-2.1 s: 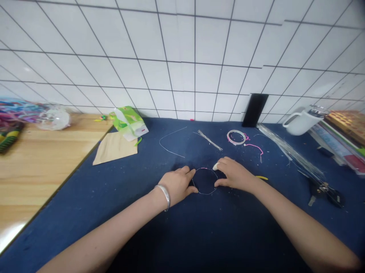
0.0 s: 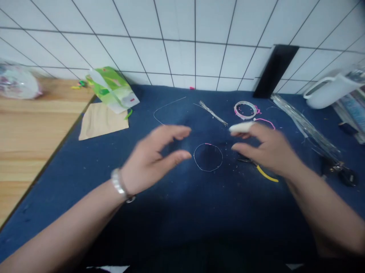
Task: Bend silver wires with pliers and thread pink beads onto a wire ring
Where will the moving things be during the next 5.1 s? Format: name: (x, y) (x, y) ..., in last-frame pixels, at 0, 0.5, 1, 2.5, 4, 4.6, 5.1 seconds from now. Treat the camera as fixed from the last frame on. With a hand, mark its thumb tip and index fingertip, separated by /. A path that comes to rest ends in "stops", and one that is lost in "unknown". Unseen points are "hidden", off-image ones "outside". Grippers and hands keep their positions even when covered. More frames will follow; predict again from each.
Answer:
straight silver wire: hidden hidden hidden hidden (212, 104) (216, 104) (219, 105)
left hand: (192, 158)/(193, 137) (198, 166)/(201, 148) (199, 166)/(202, 147) (191, 150)/(196, 145) (183, 86)/(191, 83) (192, 102)/(198, 96) (177, 96)/(184, 97)
right hand: (231, 155)/(226, 136) (219, 166)/(217, 146) (222, 164)/(217, 143) (233, 121)/(229, 120) (232, 116)/(228, 112) (263, 96)/(252, 90) (275, 93)/(256, 90)

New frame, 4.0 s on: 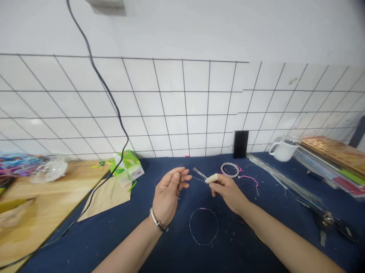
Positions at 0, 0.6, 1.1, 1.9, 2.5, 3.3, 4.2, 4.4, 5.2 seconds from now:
yellow-handled pliers: (246, 224) (246, 224) (246, 224) (246, 224) (246, 224) (246, 224) (227, 184) (228, 176) (224, 184)
straight silver wire: (197, 179) (199, 181) (200, 184) (198, 203) (196, 191) (195, 180) (208, 203) (212, 206) (211, 226)
left hand: (179, 174)/(183, 169) (184, 180)/(188, 175) (175, 181)/(179, 179) (163, 210)/(167, 209) (170, 200)/(175, 202) (188, 194)/(191, 189) (207, 220)/(207, 223) (212, 226)/(210, 230) (218, 222)/(213, 212)
right hand: (212, 185)/(209, 182) (222, 175)/(217, 171) (226, 175)/(218, 173) (227, 185)/(216, 187) (215, 185)/(212, 187) (258, 225)/(251, 203) (227, 190)/(225, 192) (224, 184)/(224, 182) (219, 193)/(219, 189)

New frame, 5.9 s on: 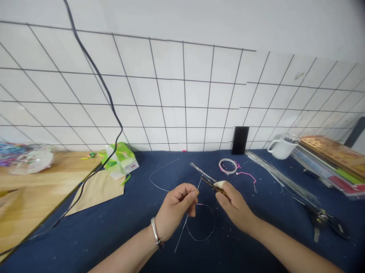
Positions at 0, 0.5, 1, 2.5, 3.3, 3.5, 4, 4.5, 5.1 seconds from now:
yellow-handled pliers: (216, 188) (215, 187) (215, 188) (215, 189) (218, 184) (215, 188) (213, 195) (213, 190) (210, 194)
straight silver wire: (188, 215) (188, 211) (188, 212) (187, 214) (193, 202) (191, 206) (203, 231) (176, 205) (173, 191)
left hand: (197, 192)/(197, 195) (196, 191)/(196, 194) (197, 192)/(196, 195) (197, 192)/(199, 191) (196, 192)/(199, 185) (195, 197)/(199, 188) (192, 204)/(204, 201) (189, 196)/(195, 194) (188, 190)/(191, 192)

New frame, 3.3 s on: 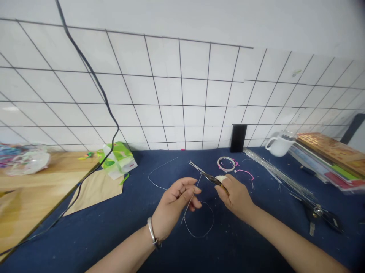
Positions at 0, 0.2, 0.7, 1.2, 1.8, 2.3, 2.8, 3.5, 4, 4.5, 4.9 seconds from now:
yellow-handled pliers: (216, 181) (213, 185) (210, 192) (210, 187) (208, 191) (213, 186) (214, 181) (216, 177) (217, 178) (210, 189) (210, 189)
straight silver wire: (191, 199) (189, 203) (201, 227) (174, 202) (171, 189) (163, 176) (197, 196) (198, 196) (197, 199) (182, 210) (180, 210)
left hand: (193, 189)/(196, 182) (193, 194)/(196, 185) (190, 201)/(201, 198) (187, 194)/(192, 191) (186, 187)/(189, 189) (183, 179)/(184, 180) (202, 203)/(199, 210) (201, 203)/(198, 211) (200, 199)/(200, 205) (193, 188)/(195, 189) (193, 188)/(196, 189)
right hand: (218, 187)/(218, 185) (216, 191)/(216, 190) (212, 197)/(212, 191) (215, 195)/(218, 191) (215, 196)/(213, 188) (214, 193)/(215, 185) (218, 187)/(216, 188) (222, 183)/(218, 180) (221, 184)/(221, 185) (213, 196)/(214, 194) (213, 196)/(214, 193)

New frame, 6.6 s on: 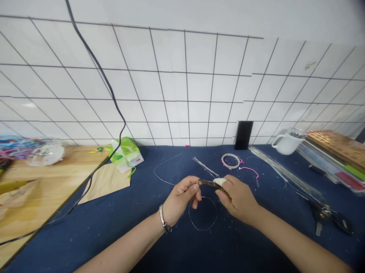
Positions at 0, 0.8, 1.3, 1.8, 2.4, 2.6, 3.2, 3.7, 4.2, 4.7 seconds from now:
yellow-handled pliers: (214, 185) (214, 185) (210, 186) (209, 188) (218, 180) (220, 176) (218, 174) (210, 175) (216, 178) (210, 200)
straight silver wire: (186, 204) (186, 213) (185, 203) (186, 204) (184, 206) (180, 201) (180, 196) (176, 194) (175, 194) (191, 200)
left hand: (199, 185)/(201, 184) (199, 185)/(202, 187) (197, 188)/(199, 190) (197, 187)/(197, 190) (195, 184)/(193, 186) (189, 179)/(187, 181) (189, 184)/(190, 185) (185, 177)/(185, 181) (182, 172)/(185, 171) (187, 176)/(192, 176)
right hand: (220, 192)/(218, 187) (219, 191)/(220, 187) (218, 189)/(211, 182) (217, 191)/(210, 182) (218, 186)/(219, 178) (222, 180)/(221, 175) (223, 178)/(221, 174) (216, 178)/(214, 176) (218, 188)/(216, 183) (210, 208)/(209, 205)

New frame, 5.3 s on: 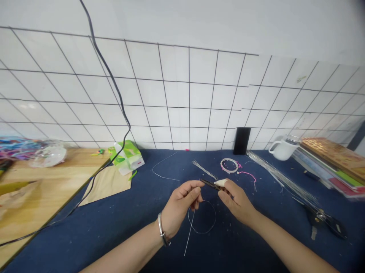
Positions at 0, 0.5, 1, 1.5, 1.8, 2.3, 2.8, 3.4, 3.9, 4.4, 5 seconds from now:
straight silver wire: (193, 218) (188, 216) (178, 194) (177, 196) (183, 199) (190, 204) (188, 217) (189, 204) stops
left hand: (200, 189)/(204, 185) (200, 192)/(205, 191) (186, 186)/(186, 188) (186, 184)/(185, 186) (192, 180)/(192, 186) (198, 185)/(197, 192) (200, 188)/(202, 188) (200, 187)/(200, 189) (200, 188)/(202, 188) (199, 187)/(200, 188) (200, 188)/(202, 191)
right hand: (220, 192)/(215, 187) (219, 195)/(215, 189) (218, 188)/(220, 189) (216, 192)/(218, 190) (216, 192)/(214, 189) (218, 194)/(213, 190) (215, 200)/(215, 190) stops

